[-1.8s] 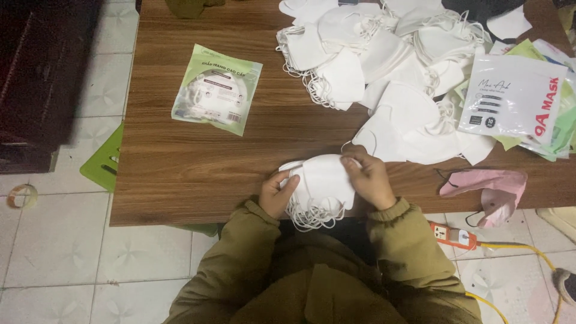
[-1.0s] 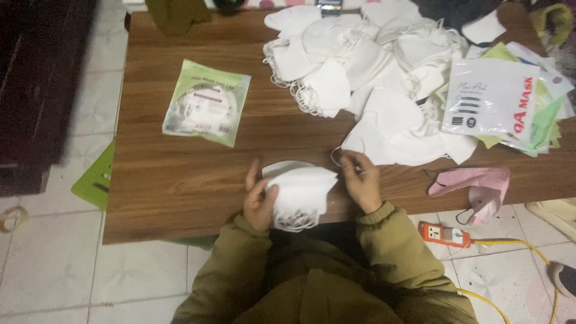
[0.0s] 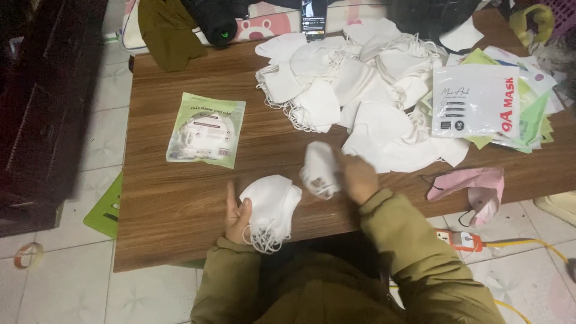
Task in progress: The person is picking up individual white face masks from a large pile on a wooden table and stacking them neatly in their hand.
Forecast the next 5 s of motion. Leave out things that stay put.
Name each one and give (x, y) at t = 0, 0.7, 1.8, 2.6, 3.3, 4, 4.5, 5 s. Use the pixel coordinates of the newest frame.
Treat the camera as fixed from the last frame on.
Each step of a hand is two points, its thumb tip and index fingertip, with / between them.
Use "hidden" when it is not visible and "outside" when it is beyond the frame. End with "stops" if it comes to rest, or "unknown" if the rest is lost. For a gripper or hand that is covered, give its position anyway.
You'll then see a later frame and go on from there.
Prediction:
stack of white face masks: (270, 207) (289, 204) (323, 158) (336, 162) (323, 151) (319, 152) (322, 145) (344, 160)
white face mask: (320, 168) (376, 135) (430, 81) (430, 81) (399, 97) (400, 104) (420, 86) (390, 108)
white face mask: hidden hidden (349, 166) (338, 159) hidden hidden hidden hidden
left hand: (246, 200)/(228, 184) (277, 203)/(276, 193) (314, 157)/(314, 148) (322, 146)/(319, 148) (307, 145)/(309, 144) (302, 147)/(304, 145) (313, 133)/(306, 135) (318, 147)/(326, 147)
right hand: (332, 176)/(335, 156) (385, 140)/(393, 119) (361, 155)/(362, 151) (349, 150)/(349, 148) (371, 134)/(376, 112) (384, 123)/(383, 118) (377, 118)/(379, 114) (351, 146)/(349, 144)

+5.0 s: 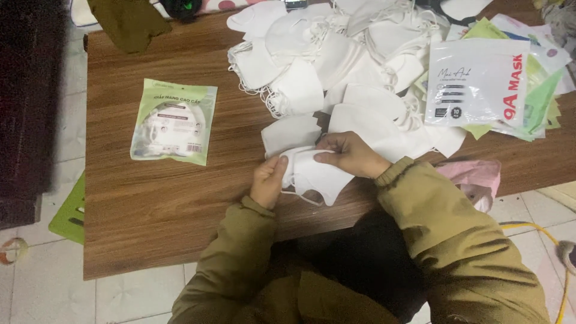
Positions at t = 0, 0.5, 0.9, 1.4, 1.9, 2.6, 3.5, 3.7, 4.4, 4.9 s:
white face mask: (322, 175) (299, 163) (300, 165) hidden hidden hidden hidden hidden hidden hidden
white face mask: hidden hidden hidden (348, 129) (349, 130) (348, 127) (317, 176) (314, 176) hidden hidden
white face mask: hidden hidden hidden hidden hidden hidden hidden hidden (349, 126) (332, 155)
right hand: (317, 159)/(317, 155) (309, 160)/(310, 154) (308, 160)/(309, 154) (355, 129)/(358, 109) (358, 124)/(359, 116) (366, 110)/(359, 106) (316, 155)/(315, 154) (314, 157)/(312, 155) (355, 126)/(358, 103) (341, 133)/(341, 129)

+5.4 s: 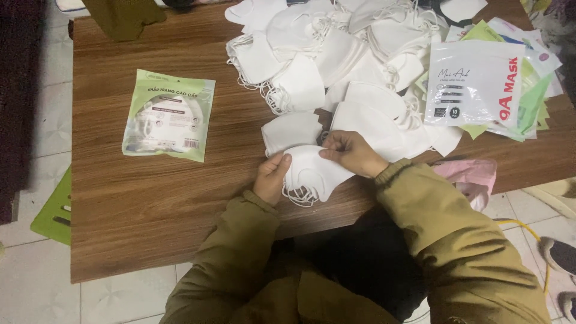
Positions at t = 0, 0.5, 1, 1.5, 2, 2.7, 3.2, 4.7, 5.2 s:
white face mask: hidden hidden (353, 127) (354, 128) (327, 176) (321, 173) (319, 174) hidden hidden
right hand: (322, 155)/(324, 151) (317, 157)/(319, 154) (361, 128)/(367, 105) (362, 123)/(364, 115) (321, 172)/(329, 158) (315, 161)/(321, 156) (313, 160)/(320, 155) (323, 159)/(326, 154) (316, 161)/(320, 158)

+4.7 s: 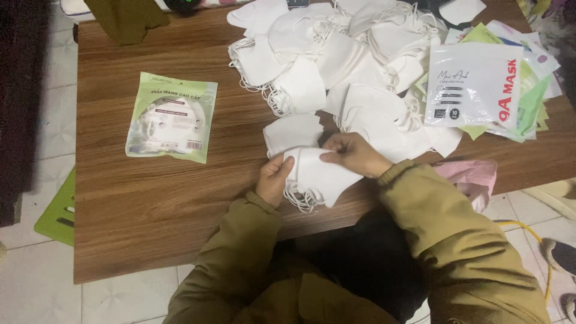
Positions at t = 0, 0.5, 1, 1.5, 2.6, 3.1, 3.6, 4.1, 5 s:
stack of white face masks: (308, 177) (315, 178) (316, 176) (315, 176) (314, 177) (299, 174) (303, 174) (298, 166) (302, 170)
small stack of white face masks: (292, 132) (292, 132) (292, 132) (292, 132) (292, 132) (291, 133) (328, 118) (354, 116) (352, 118)
white face mask: hidden hidden (365, 133) (360, 122) (323, 175) hidden hidden hidden hidden
left hand: (289, 158)/(295, 152) (293, 161)/(299, 156) (291, 161)/(297, 156) (291, 159)/(296, 155) (298, 165)/(299, 156) (276, 161)/(279, 152) (276, 161)/(279, 151) (278, 159)/(276, 148) (280, 158)/(286, 150)
right hand: (321, 161)/(324, 156) (314, 163)/(318, 159) (363, 128)/(364, 114) (371, 113)/(374, 107) (315, 162)/(319, 158) (294, 144)/(309, 115) (336, 125)/(352, 103) (357, 126)/(373, 88) (318, 152)/(321, 149)

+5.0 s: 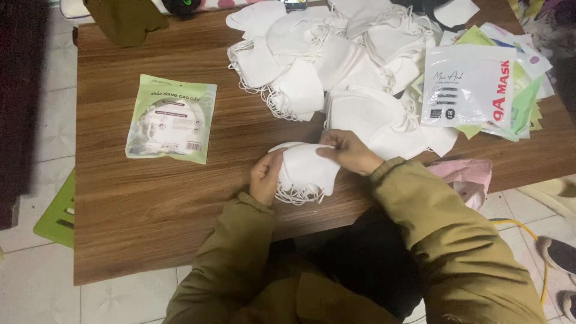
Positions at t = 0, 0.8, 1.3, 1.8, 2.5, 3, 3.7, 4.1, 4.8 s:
white face mask: hidden (355, 120) (342, 125) (315, 167) (314, 169) hidden hidden hidden hidden
right hand: (318, 152)/(321, 149) (366, 119)/(374, 99) (358, 113)/(361, 107) (320, 151)/(324, 149) (321, 148)/(324, 145) (361, 121)/(366, 107) (364, 113)/(368, 110) (361, 122)/(365, 105) (366, 119)/(367, 110)

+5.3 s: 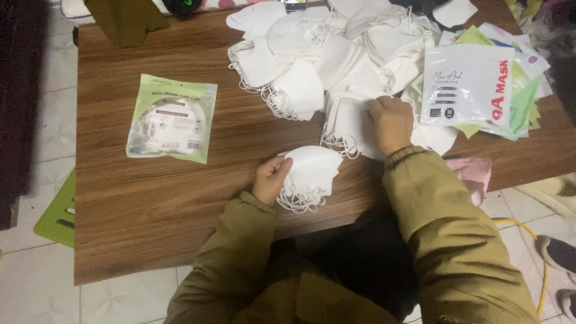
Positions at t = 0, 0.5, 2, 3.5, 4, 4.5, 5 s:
white face mask: (357, 124) (357, 125) (322, 165) hidden hidden hidden hidden
white face mask: hidden hidden hidden (352, 124) (345, 128) (318, 170) (315, 173)
right hand: (372, 108)/(369, 108) (372, 107)/(376, 110) (324, 156)/(320, 145) (360, 120)/(365, 110) (354, 114)/(361, 105) (315, 156)/(318, 152) (312, 150)/(312, 147)

